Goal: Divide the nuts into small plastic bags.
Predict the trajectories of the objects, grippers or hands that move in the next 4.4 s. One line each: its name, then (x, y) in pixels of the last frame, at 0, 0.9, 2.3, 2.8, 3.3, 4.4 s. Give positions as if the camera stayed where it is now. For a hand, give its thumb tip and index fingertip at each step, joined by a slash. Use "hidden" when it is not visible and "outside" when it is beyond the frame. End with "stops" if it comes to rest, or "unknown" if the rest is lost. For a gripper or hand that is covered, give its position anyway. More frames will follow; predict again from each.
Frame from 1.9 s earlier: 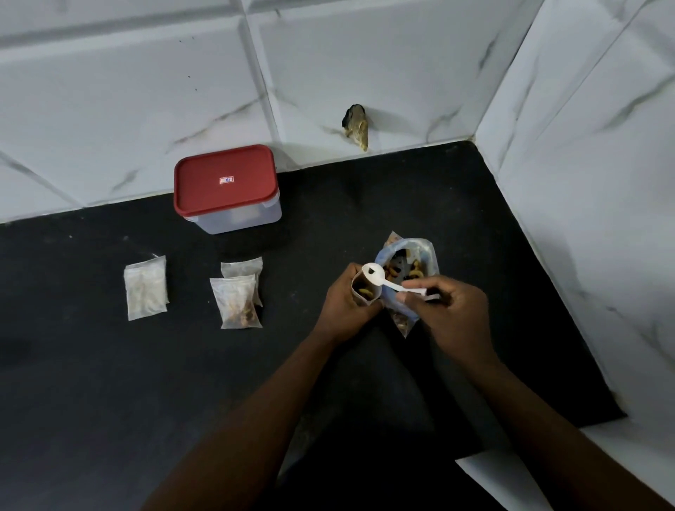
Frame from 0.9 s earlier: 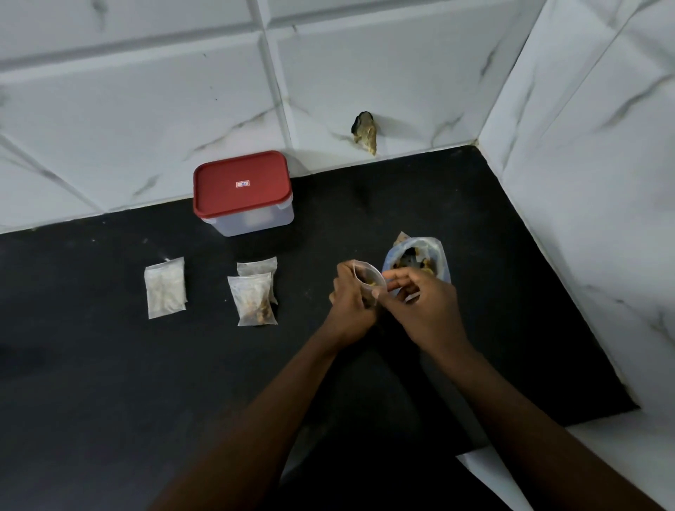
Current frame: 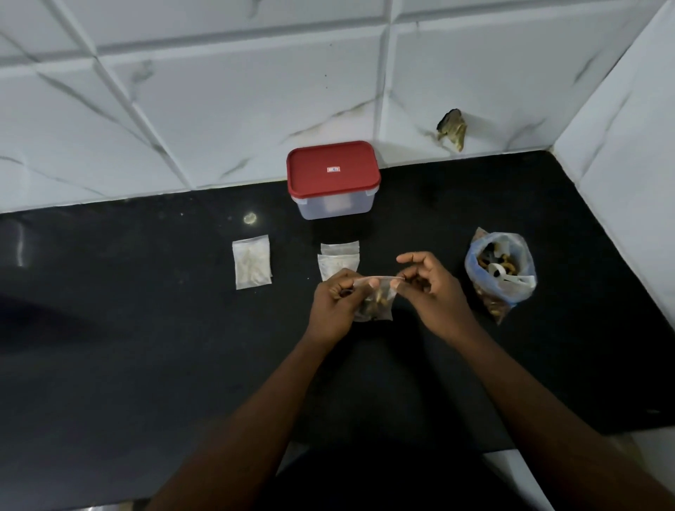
small clear zip bag: (376, 299) (341, 301) (335, 303) stops
small clear zip bag: (251, 262) (251, 262) (253, 260) (256, 258) (297, 244) (448, 275)
left hand: (368, 282)/(372, 290) (328, 285)/(329, 287) (249, 259)/(231, 248) (256, 256)/(234, 245) (318, 257)/(287, 220) (474, 292)/(460, 245)
right hand: (394, 283)/(398, 262) (351, 285)/(357, 275) (273, 253)/(277, 246) (270, 249)/(271, 247) (309, 252)/(310, 250) (465, 271)/(468, 265)

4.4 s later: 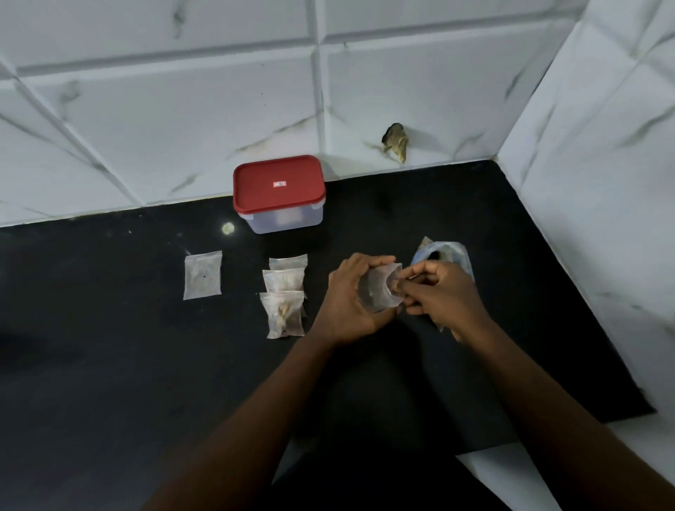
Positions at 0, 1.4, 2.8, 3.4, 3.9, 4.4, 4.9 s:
white plastic measuring spoon: hidden hidden (452, 266) (438, 270) (439, 264) (448, 258) (444, 284)
small clear zip bag: (381, 288) (426, 283) (401, 281) (411, 290) (411, 288) (407, 290) (411, 297)
left hand: (402, 304)/(390, 258) (439, 297)/(434, 270) (417, 294)/(404, 263) (417, 308)/(408, 278) (421, 307)/(407, 278) (416, 308)/(403, 281) (420, 314)/(405, 286)
right hand: (395, 283)/(399, 277) (427, 279)/(421, 274) (470, 277)/(468, 272) (454, 270)/(446, 264) (453, 264)/(445, 260) (463, 259)/(451, 247) (463, 281)/(446, 278)

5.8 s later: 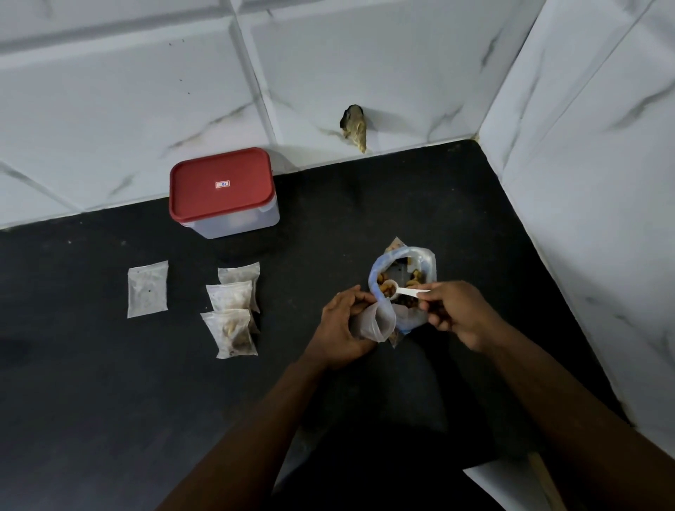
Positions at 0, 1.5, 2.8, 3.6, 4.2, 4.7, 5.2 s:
white plastic measuring spoon: (404, 291) (395, 298) (442, 277) (428, 273) (425, 281) (415, 289) (402, 288)
small clear zip bag: (374, 321) (357, 303) (362, 305) (368, 312) stops
left hand: (383, 339)/(375, 297) (375, 312)/(361, 282) (384, 322)/(369, 294) (385, 324)/(373, 303) (393, 328)/(373, 304) stops
right hand: (421, 294)/(410, 293) (415, 298)/(400, 297) (449, 283)/(445, 274) (438, 271)/(428, 269) (435, 278)/(426, 277) (425, 285)/(417, 286) (414, 285)/(408, 291)

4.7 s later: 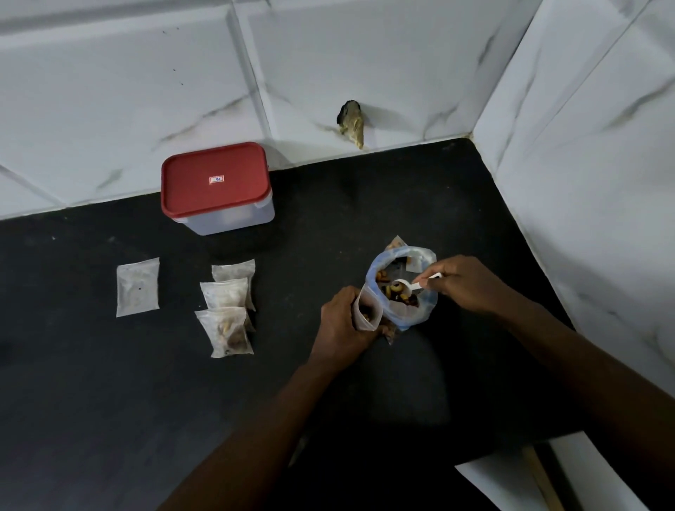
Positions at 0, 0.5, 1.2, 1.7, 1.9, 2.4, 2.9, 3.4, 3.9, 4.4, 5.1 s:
white plastic measuring spoon: (412, 286) (400, 285) (407, 286) (396, 285) (385, 296) (375, 307) (402, 291) (413, 274) (394, 286) (391, 287) (404, 291)
small clear zip bag: (367, 310) (364, 310) (365, 311) (361, 302) (358, 304) (355, 309) (358, 306) stops
left hand: (388, 324)/(370, 302) (387, 325)/(371, 303) (392, 327)/(373, 303) (386, 314)/(369, 285) (385, 314)/(368, 287) (382, 314)/(367, 295) (384, 318)/(369, 298) (387, 312)/(367, 283) (382, 316)/(370, 288) (383, 315)/(373, 292) (383, 316)/(373, 282)
right hand: (422, 282)/(415, 283) (412, 282)/(405, 288) (421, 287)/(415, 294) (414, 282)/(407, 292) (399, 296)/(389, 294) (395, 316)/(382, 295) (421, 298)/(408, 300) (419, 276)/(417, 270) (401, 284)/(394, 288) (404, 283)/(405, 296) (415, 291)/(416, 300)

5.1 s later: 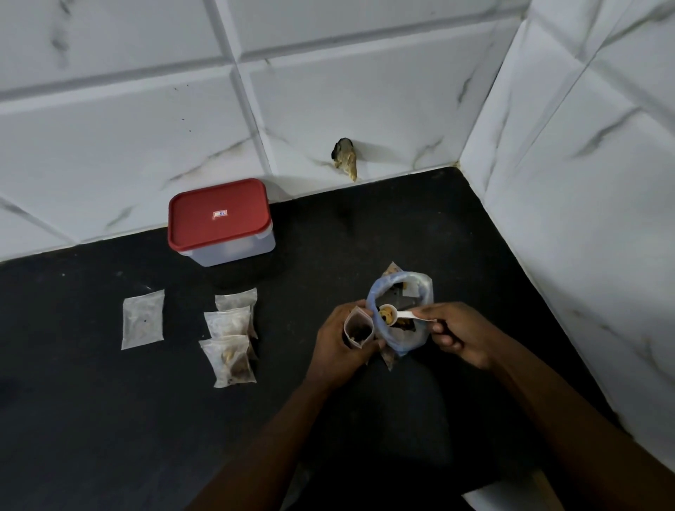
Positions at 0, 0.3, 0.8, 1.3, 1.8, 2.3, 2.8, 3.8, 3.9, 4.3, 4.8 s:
white plastic measuring spoon: (402, 314) (408, 310) (381, 331) (378, 338) (409, 309) (414, 305) (406, 315) (407, 310) (409, 309) (407, 300) (369, 333)
left hand: (383, 339)/(371, 305) (382, 342)/(370, 310) (388, 346)/(373, 326) (390, 345)/(369, 326) (388, 352)/(369, 329) (389, 351)/(370, 329) (379, 350)/(368, 330) (385, 345)/(369, 327) (384, 344)/(368, 327) (381, 343)/(366, 321) (378, 340)/(365, 328)
right hand: (413, 313)/(414, 322) (420, 311)/(413, 317) (396, 329)/(390, 337) (394, 347)/(383, 328) (424, 321)/(415, 320) (414, 301)/(417, 294) (409, 308)/(413, 315) (416, 307)/(424, 318) (418, 306)/(429, 317) (418, 298)/(427, 308) (377, 335)/(370, 335)

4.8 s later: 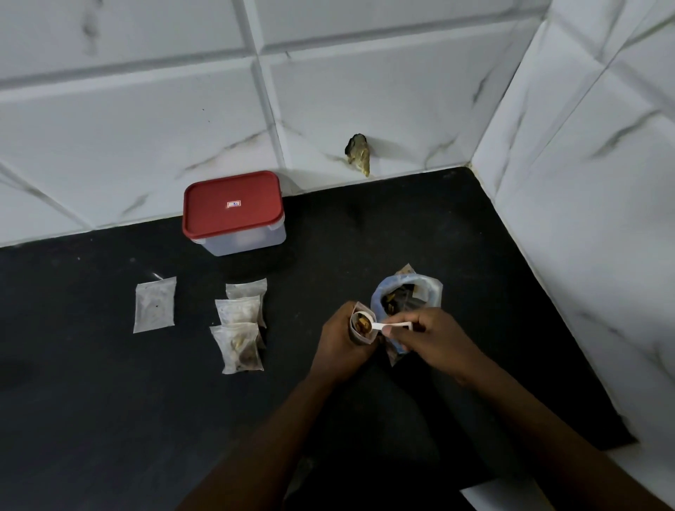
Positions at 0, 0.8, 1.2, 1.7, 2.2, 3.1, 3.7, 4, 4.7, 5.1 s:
white plastic measuring spoon: (378, 326) (416, 307) (414, 319) stops
small clear zip bag: (362, 326) (360, 326) (355, 332) (330, 350) (266, 374) (217, 395) (207, 380) (209, 376) (223, 373) (215, 375)
left hand: (386, 333)/(373, 321) (372, 347)/(371, 315) (363, 339)/(364, 318) (330, 335)/(335, 341) (266, 347)/(271, 368) (217, 367)/(228, 379) (203, 360)/(206, 358) (202, 353)/(210, 356) (208, 357)/(213, 354) (188, 344)/(189, 338)
right hand: (385, 328)/(378, 328) (428, 319)/(419, 319) (408, 326)/(412, 308) (348, 334)/(357, 308) (292, 345)/(288, 345) (238, 376)/(236, 380) (233, 372)/(235, 368) (237, 366)/(238, 361) (244, 352)/(250, 343) (228, 338)/(219, 331)

